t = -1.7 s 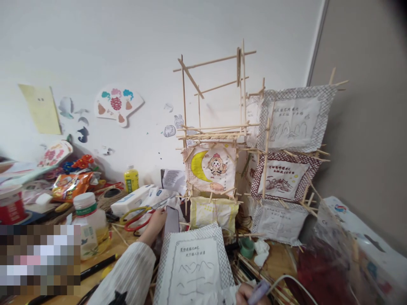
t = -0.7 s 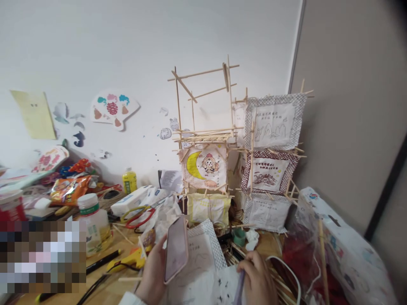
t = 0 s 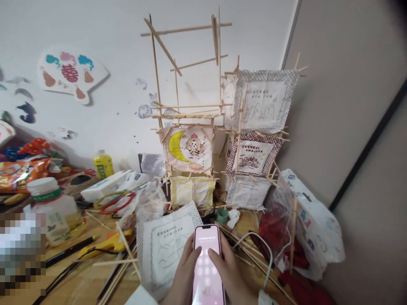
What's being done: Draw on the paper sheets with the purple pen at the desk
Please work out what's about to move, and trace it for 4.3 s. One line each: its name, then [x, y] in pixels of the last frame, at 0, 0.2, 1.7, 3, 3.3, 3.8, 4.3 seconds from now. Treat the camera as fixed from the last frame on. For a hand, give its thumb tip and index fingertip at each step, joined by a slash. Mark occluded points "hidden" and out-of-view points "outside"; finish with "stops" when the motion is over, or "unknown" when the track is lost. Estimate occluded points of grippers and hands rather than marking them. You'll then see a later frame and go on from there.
smartphone in a pink case: [208, 267] [209, 269] [203, 262] [197, 258] stops
left hand: [202, 247]/[199, 231] [202, 250]/[200, 231] [195, 238]/[196, 227] stops
right hand: [209, 249]/[212, 227] [211, 252]/[212, 227] [209, 256]/[216, 223] [200, 284]/[198, 242] [207, 273]/[201, 239] [205, 272]/[203, 238] [203, 275]/[204, 240]

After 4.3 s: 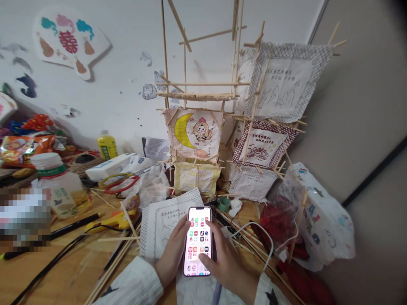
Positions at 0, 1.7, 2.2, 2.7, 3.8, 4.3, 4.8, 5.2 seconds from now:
smartphone in a pink case: [198, 241] [154, 212] [154, 211] [152, 213] hidden [156, 212] stops
left hand: [195, 221]/[195, 213] [148, 228]/[154, 193] [149, 228]/[156, 193] [154, 192]/[152, 193] unknown
right hand: [203, 257]/[205, 225] [206, 250]/[205, 228] [205, 250]/[204, 229] [205, 252]/[204, 230] [205, 255]/[202, 235] stops

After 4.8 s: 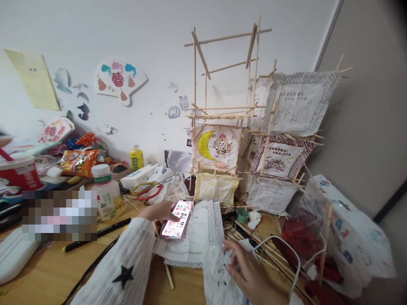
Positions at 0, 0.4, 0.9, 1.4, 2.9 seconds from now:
left hand: [177, 222]/[173, 217] [174, 218]/[176, 213] [176, 212]/[178, 205] [172, 227]/[179, 214] [191, 201]/[193, 201]

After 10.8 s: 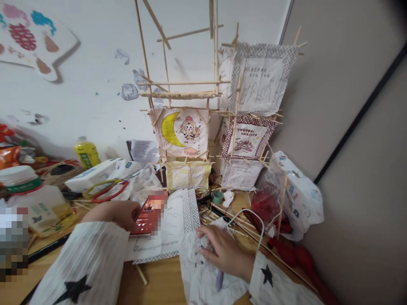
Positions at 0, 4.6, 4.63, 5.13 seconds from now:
smartphone in a pink case: [149, 214] [145, 196] [145, 196] [139, 196]
left hand: [130, 227]/[135, 221] [153, 198]/[141, 196] [151, 198]/[139, 196] [149, 197]/[132, 197]

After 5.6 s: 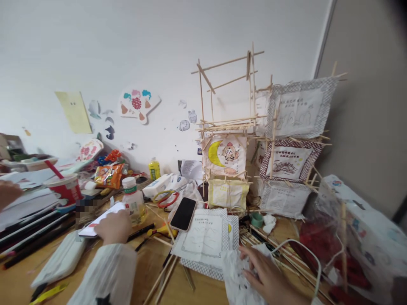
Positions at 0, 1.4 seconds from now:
left hand: [129, 218]/[127, 218] [119, 219]/[120, 223]

